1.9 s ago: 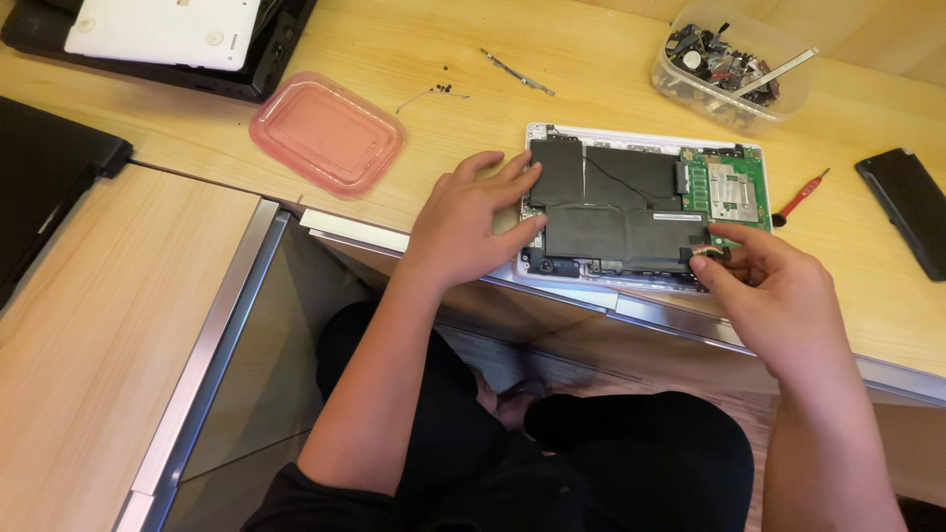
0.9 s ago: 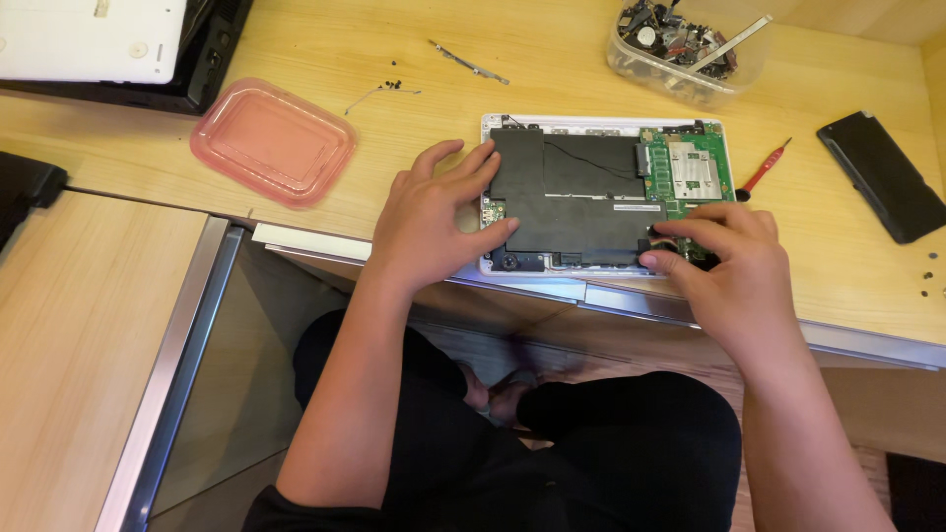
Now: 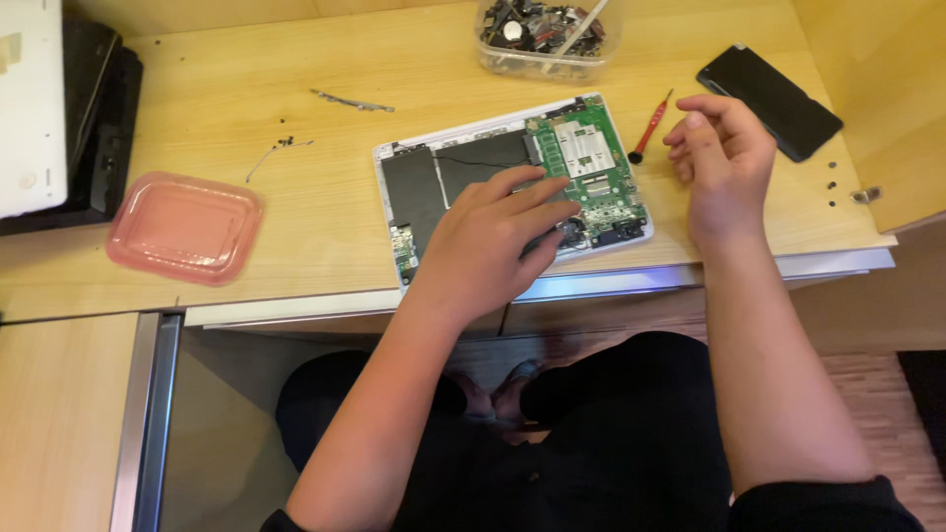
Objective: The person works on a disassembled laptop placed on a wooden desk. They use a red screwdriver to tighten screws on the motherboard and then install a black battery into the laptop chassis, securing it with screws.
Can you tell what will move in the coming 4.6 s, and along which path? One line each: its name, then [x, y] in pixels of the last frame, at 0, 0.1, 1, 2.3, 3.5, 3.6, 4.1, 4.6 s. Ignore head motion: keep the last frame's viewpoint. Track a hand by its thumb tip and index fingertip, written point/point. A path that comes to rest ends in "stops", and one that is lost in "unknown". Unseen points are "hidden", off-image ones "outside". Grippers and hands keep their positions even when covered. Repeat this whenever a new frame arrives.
left hand: [553, 232]/[573, 212] [571, 243]/[569, 230] [564, 235]/[574, 226] [558, 238]/[573, 227] [560, 232]/[575, 223] [563, 233]/[577, 222] [570, 221]/[558, 181] [573, 211]/[567, 160]
right hand: [693, 114]/[680, 108] [691, 116]/[678, 110] [694, 122]/[677, 111] [677, 127]/[659, 126] [673, 128]/[655, 127] [668, 128]/[652, 128] [675, 125]/[659, 121] [672, 127]/[659, 122]

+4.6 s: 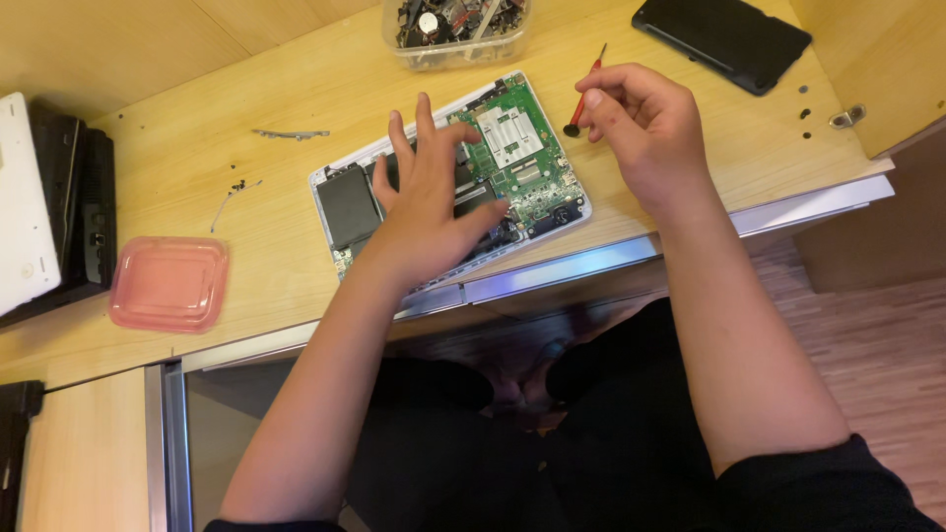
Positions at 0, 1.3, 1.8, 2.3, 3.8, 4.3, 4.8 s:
tiny black screw: hidden hidden hidden hidden hidden [225, 188] [266, 234]
left hand: [500, 209]/[485, 157] [404, 308]/[400, 272] [432, 317]/[414, 282] [263, 254]/[246, 234] [221, 208]/[224, 197] [233, 187]/[236, 196] [224, 198]/[201, 216]
right hand: [590, 96]/[579, 92] [506, 266]/[491, 233] [496, 261]/[490, 250] [543, 221]/[549, 174] [559, 210]/[573, 172] [564, 208]/[576, 171] [616, 163]/[606, 134]

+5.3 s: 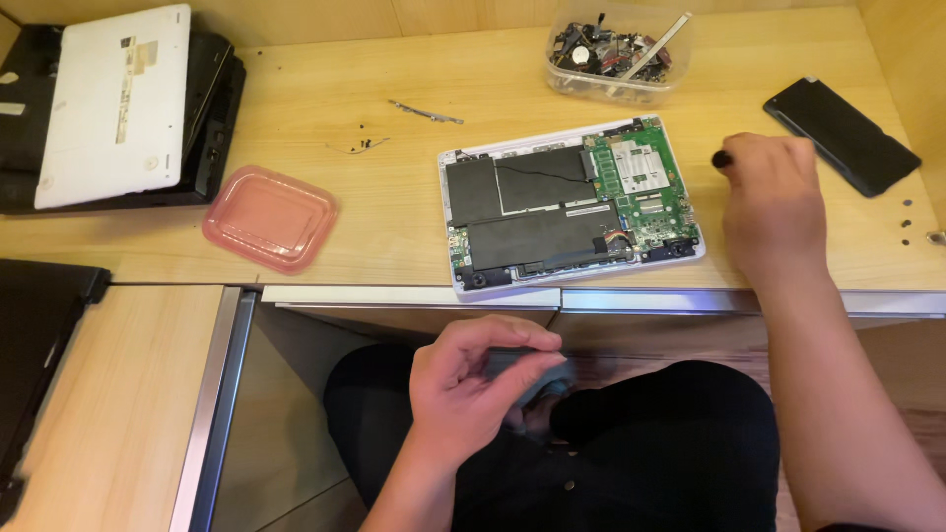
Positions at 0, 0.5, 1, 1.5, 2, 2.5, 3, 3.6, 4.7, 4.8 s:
red precision screwdriver: [732, 154] [681, 383] [682, 382] [679, 374] [651, 315] [559, 247] [554, 245] [544, 243] [537, 248] [536, 245]
tiny black screw: [461, 260] [575, 383] [581, 378] [578, 366] [571, 319] [515, 270] [512, 272] [510, 271] stops
left hand: [553, 367]/[520, 342] [573, 395]/[536, 361] [579, 394]/[550, 364] [576, 373]/[562, 366] [518, 322]/[490, 272] [510, 300]/[500, 266] stops
right hand: [740, 166]/[727, 150] [740, 396]/[741, 370] [734, 395]/[745, 371] [690, 382]/[741, 361] [655, 320]/[698, 305] [560, 248]/[583, 225] [554, 248]/[575, 224] [543, 243]/[564, 221] [539, 249]/[553, 226] [538, 248]/[550, 225]

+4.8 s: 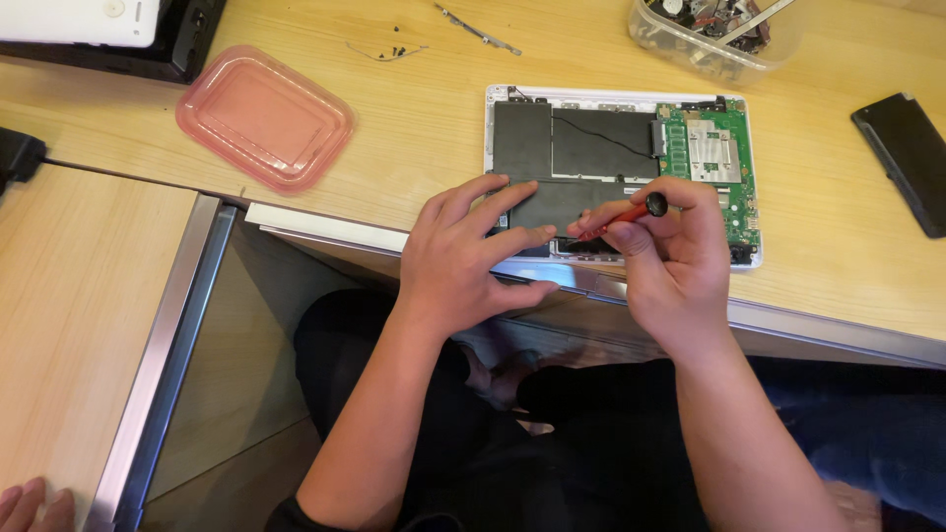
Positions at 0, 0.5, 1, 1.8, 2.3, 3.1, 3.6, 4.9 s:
red precision screwdriver: [618, 220] [613, 223] [622, 222] [642, 244] [644, 241] [625, 257] [617, 255] [622, 213]
right hand: [614, 224]/[636, 200] [607, 228]/[631, 202] [623, 221]/[646, 200] [653, 246]/[682, 241] [647, 245]/[678, 235] [623, 262]/[657, 259] [606, 254]/[640, 251] [604, 222]/[616, 205]

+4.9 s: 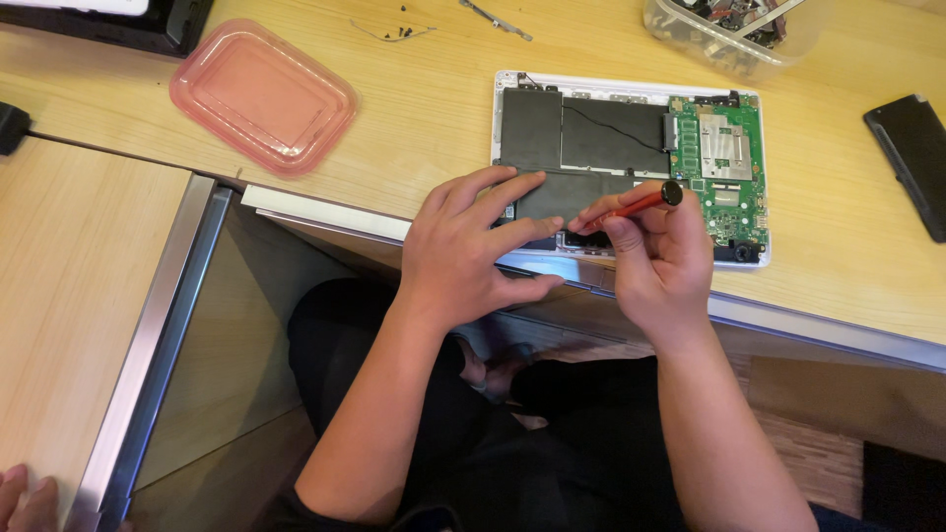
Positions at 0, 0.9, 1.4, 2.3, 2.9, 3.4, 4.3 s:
red precision screwdriver: [628, 208] [600, 207] [622, 200] [614, 205] [622, 195] stops
right hand: [610, 217]/[622, 201] [583, 216]/[593, 207] [604, 209]/[614, 193] [595, 215]/[602, 204] [610, 208]/[615, 192] [598, 214]/[603, 196] [597, 221]/[607, 204]

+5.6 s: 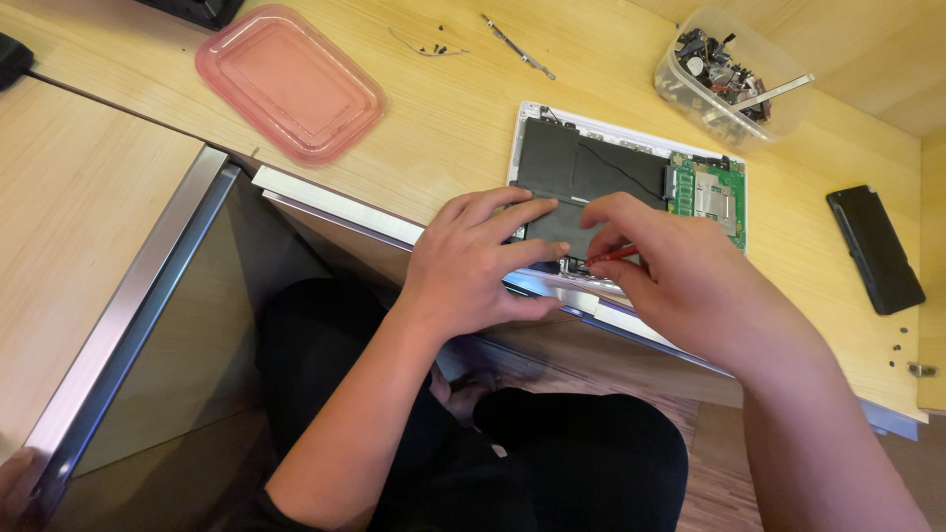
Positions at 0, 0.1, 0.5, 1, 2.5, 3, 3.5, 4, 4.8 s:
red precision screwdriver: [616, 254] [615, 250] [609, 251] [615, 247] [598, 252] [859, 297] [879, 315] [774, 489] [778, 514]
tiny black screw: hidden hidden hidden hidden hidden hidden hidden [650, 435] [692, 464]
left hand: [557, 295]/[560, 251] [559, 295]/[558, 253] [562, 291]/[559, 252] [563, 293]/[562, 252] [559, 298]/[557, 253] [449, 19]/[439, 25] outside [651, 438]/[623, 368] [689, 481]/[673, 453]
right hand: [614, 269]/[584, 231] [595, 264]/[599, 239] [595, 263]/[608, 255] [588, 258]/[614, 251] [598, 256]/[600, 261] [850, 276]/[886, 294] [880, 289]/[908, 319] [779, 530]/[795, 482] outside/[799, 519]

